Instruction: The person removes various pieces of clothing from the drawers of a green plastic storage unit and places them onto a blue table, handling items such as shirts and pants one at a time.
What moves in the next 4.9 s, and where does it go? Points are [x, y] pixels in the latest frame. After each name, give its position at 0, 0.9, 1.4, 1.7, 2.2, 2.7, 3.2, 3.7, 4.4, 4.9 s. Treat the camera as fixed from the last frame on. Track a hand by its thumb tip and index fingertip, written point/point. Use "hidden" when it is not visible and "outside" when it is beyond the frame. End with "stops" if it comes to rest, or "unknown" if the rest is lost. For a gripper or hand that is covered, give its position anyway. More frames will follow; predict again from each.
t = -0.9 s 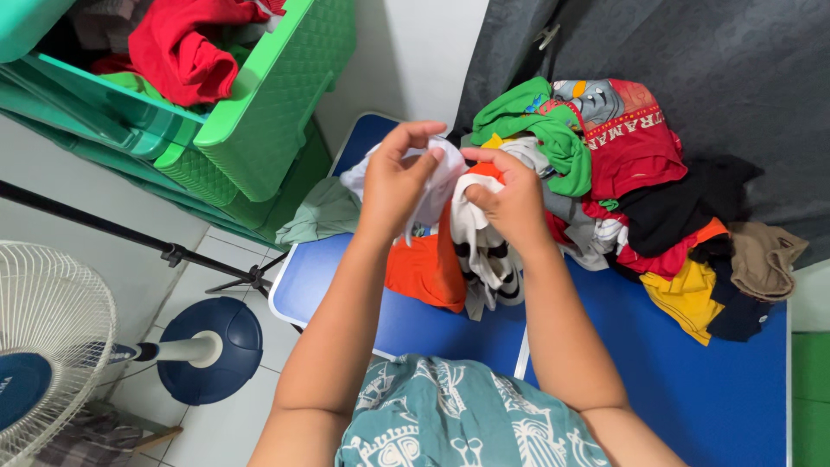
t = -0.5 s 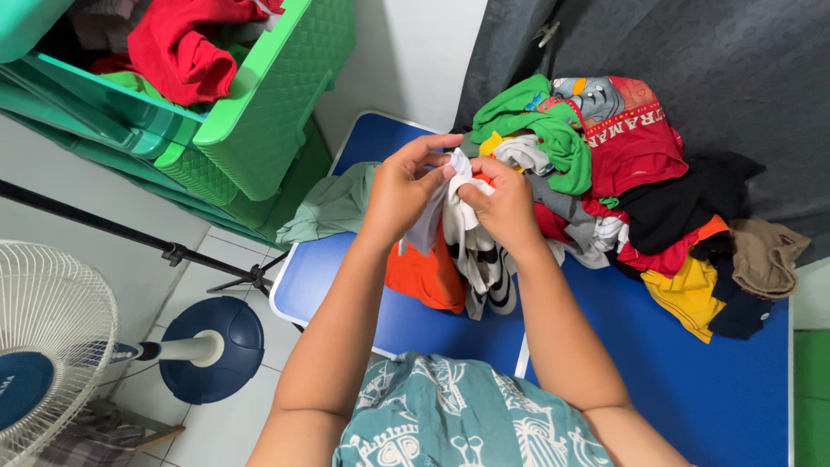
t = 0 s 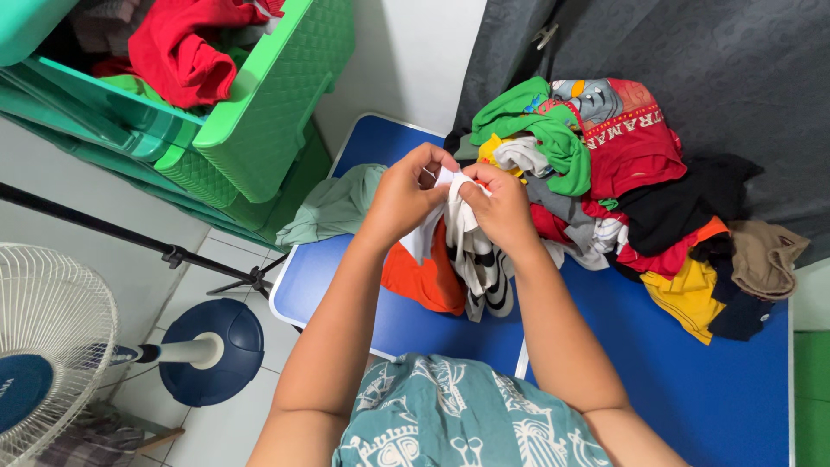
orange garment: [425, 278] [437, 276] [447, 276] [441, 265] [433, 275] [444, 276] [548, 149] [496, 196] [463, 171] [440, 204]
plain white garment: [425, 227] [448, 217] [445, 206] [414, 178] [418, 204] [427, 258] [402, 261] [403, 256] [377, 222] [377, 222]
black-and-white striped garment: [480, 257] [499, 257] [503, 249] [500, 239] [481, 244] [480, 248] [455, 262] [446, 236] [428, 287] [428, 287]
left hand: [449, 188]/[451, 171] [420, 216]/[420, 179] [416, 193]/[412, 195] [371, 170]/[372, 181] [415, 170]/[421, 165] [446, 203]/[443, 196] [415, 211]/[409, 209] [436, 181]/[430, 174] [436, 179]/[436, 167] [454, 177]/[454, 162]
right hand: [459, 184]/[458, 183] [497, 180]/[492, 179] [505, 168]/[502, 161] [507, 161]/[502, 159] [465, 175]/[481, 168] [483, 172]/[474, 149] [595, 134]/[628, 98] [513, 145]/[513, 115] [491, 163]/[531, 83] [455, 190]/[450, 171]

